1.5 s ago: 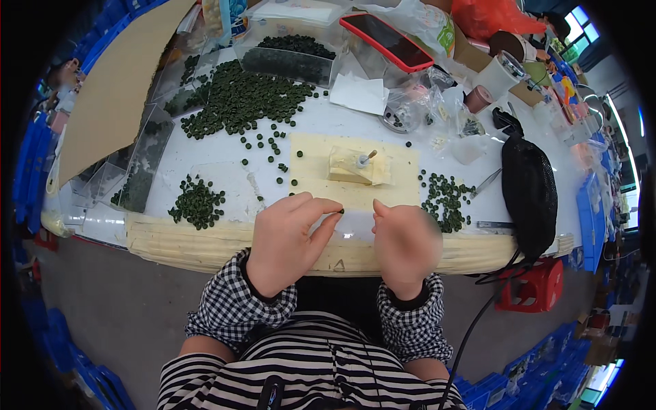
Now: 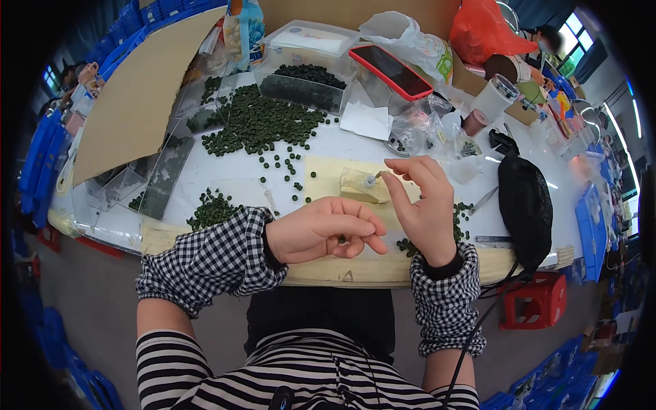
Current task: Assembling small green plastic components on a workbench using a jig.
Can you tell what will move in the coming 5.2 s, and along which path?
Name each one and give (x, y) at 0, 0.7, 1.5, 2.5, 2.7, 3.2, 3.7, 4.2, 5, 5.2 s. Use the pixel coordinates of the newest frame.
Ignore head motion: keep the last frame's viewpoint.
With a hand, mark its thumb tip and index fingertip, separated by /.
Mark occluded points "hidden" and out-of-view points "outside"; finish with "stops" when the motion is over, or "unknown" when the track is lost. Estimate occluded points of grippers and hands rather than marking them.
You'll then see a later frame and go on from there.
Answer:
thin needle applicator with brass handle: (377, 175) (375, 177) (397, 175) (387, 187) (388, 178) (378, 179) stops
small green plastic cap: hidden hidden hidden hidden hidden hidden hidden hidden (393, 212) (371, 212)
left hand: (368, 226)/(385, 229) (347, 202)/(371, 205) (346, 192)/(364, 195) (346, 197)/(362, 202) (346, 196)/(363, 202) (343, 203)/(359, 198) (346, 211)/(361, 200) (345, 209)/(358, 201) (347, 215)/(357, 205) (351, 217)/(362, 207)
right hand: (392, 178)/(396, 167) (385, 180)/(389, 174) (406, 176)/(411, 172) (394, 183)/(392, 180) (398, 177)/(403, 176) (429, 180)/(432, 172) (440, 197)/(442, 194) (438, 199)/(440, 194) (399, 220)/(399, 210) (373, 220)/(374, 210)

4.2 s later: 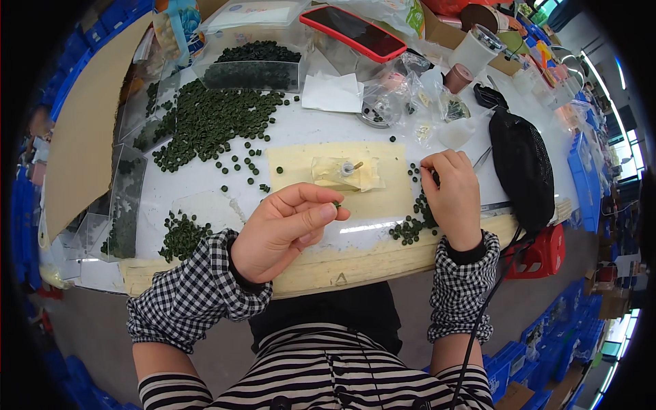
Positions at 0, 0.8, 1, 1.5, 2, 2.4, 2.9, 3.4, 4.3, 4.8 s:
small green plastic cap: hidden (380, 202) (354, 207) (349, 205) hidden hidden hidden hidden hidden hidden
left hand: (322, 209)/(336, 196) (327, 216)/(336, 201) (331, 219)/(342, 203) (331, 213)/(342, 203) (328, 208)/(336, 195) (331, 212)/(336, 195) (327, 218)/(339, 201) (329, 218)/(336, 203) (323, 215)/(334, 202) (329, 217)/(336, 202)
right hand: (429, 171)/(431, 166) (389, 209)/(387, 198) (357, 216)/(358, 205) (352, 216)/(355, 206) (348, 219)/(344, 202) (349, 221)/(345, 203) stops

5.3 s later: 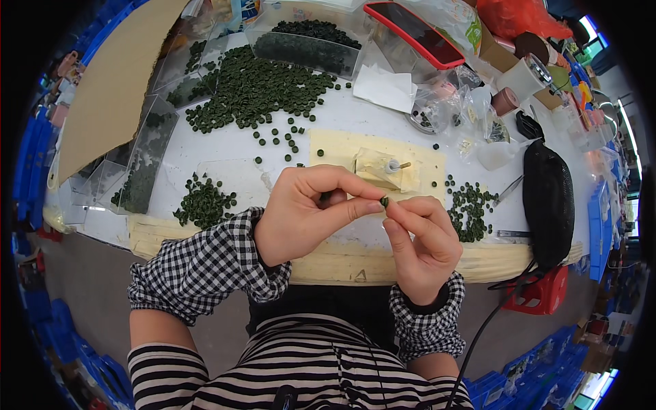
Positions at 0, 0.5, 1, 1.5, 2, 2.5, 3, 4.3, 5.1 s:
thin needle applicator with brass handle: (404, 165) (404, 165) (404, 165) (404, 165) (404, 165) (404, 165) (404, 165) (403, 184) (400, 182)
small green plastic component: (384, 202) (383, 202) (383, 206) (384, 202) (385, 204) (343, 215) (337, 221) stops
left hand: (366, 211)/(376, 199) (365, 211)/(376, 199) (363, 214)/(376, 202) (363, 212)/(377, 196) (365, 213)/(378, 195) (339, 217)/(340, 206) (350, 177)/(370, 181) (354, 175)/(375, 179) (354, 175)/(371, 184)
right hand: (384, 222)/(388, 202) (385, 222)/(388, 200) (381, 228)/(384, 206) (384, 225)/(388, 203) (384, 225)/(388, 204) (399, 216)/(405, 197) (416, 196)/(424, 175) (426, 181)/(419, 173) (419, 178)/(413, 170)

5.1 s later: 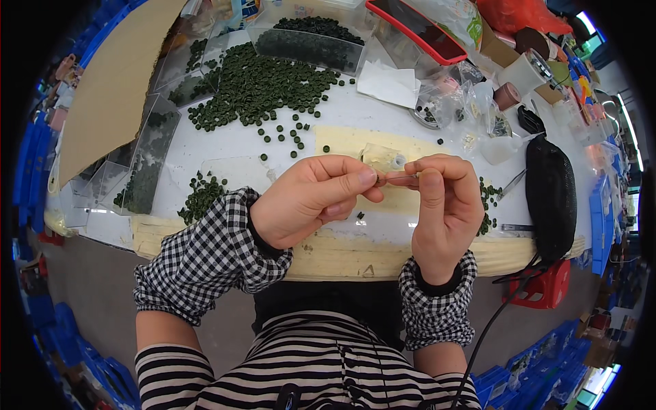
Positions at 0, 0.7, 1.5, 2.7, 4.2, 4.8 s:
left hand: (361, 170)/(378, 180) (357, 171)/(371, 168) (362, 182)/(378, 175) (368, 183)/(377, 174) (368, 197)/(377, 184) (366, 200)/(374, 190)
right hand: (426, 173)/(420, 165) (441, 169)/(449, 156) (449, 187)/(453, 185) (385, 203)/(389, 184) unknown

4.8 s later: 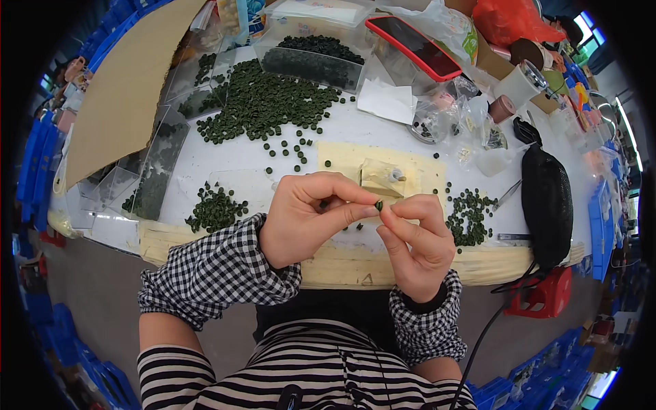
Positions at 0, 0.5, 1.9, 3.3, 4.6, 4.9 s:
small green plastic component: (378, 205) (379, 209) (379, 208) (381, 209) (361, 230) (361, 230)
left hand: (365, 211)/(372, 202) (363, 214)/(375, 205) (366, 213)/(373, 203) (370, 213)/(377, 203) (309, 151)/(316, 129) (310, 148)/(327, 142)
right hand: (377, 229)/(380, 209) (378, 232)/(380, 213) (375, 232)/(377, 212) (388, 223)/(391, 204) (420, 204)/(422, 193) (414, 182)/(419, 165)

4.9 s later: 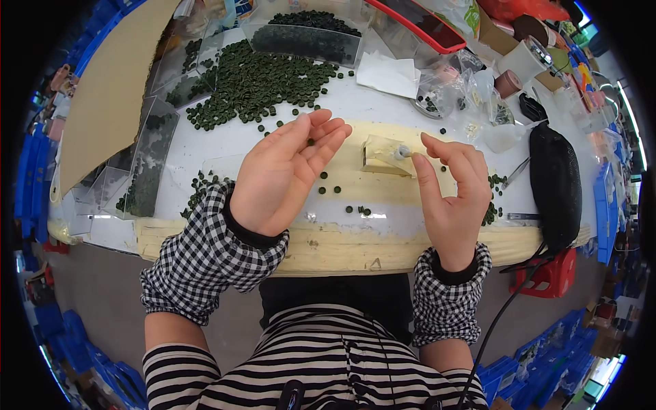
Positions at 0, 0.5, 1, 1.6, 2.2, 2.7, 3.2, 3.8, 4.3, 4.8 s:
thin needle applicator with brass handle: (408, 154) (404, 150) (432, 158) (415, 160) (412, 145) (405, 141) stops
small green plastic component: (311, 141) (336, 149) (366, 158) (379, 169) (373, 159) (372, 163) (378, 171) (383, 181) stops
small green plastic cap: hidden hidden hidden hidden hidden hidden (439, 174) (392, 179) hidden hidden
left hand: (308, 126)/(326, 119) (319, 123)/(342, 129) (354, 153)/(378, 149) (362, 165)/(382, 156) (357, 159)/(372, 148) (357, 163)/(372, 155) (364, 173)/(375, 161) (372, 190)/(374, 172) (372, 189)/(378, 176) (372, 190)/(379, 168)
right hand: (423, 160)/(428, 141) (408, 157)/(411, 141) (448, 158)/(457, 149) (432, 155)/(427, 146) (424, 142)/(430, 140) (474, 177)/(477, 173) (443, 182)/(450, 178) (395, 188)/(399, 178) (391, 191)/(397, 179) (389, 196)/(394, 177)

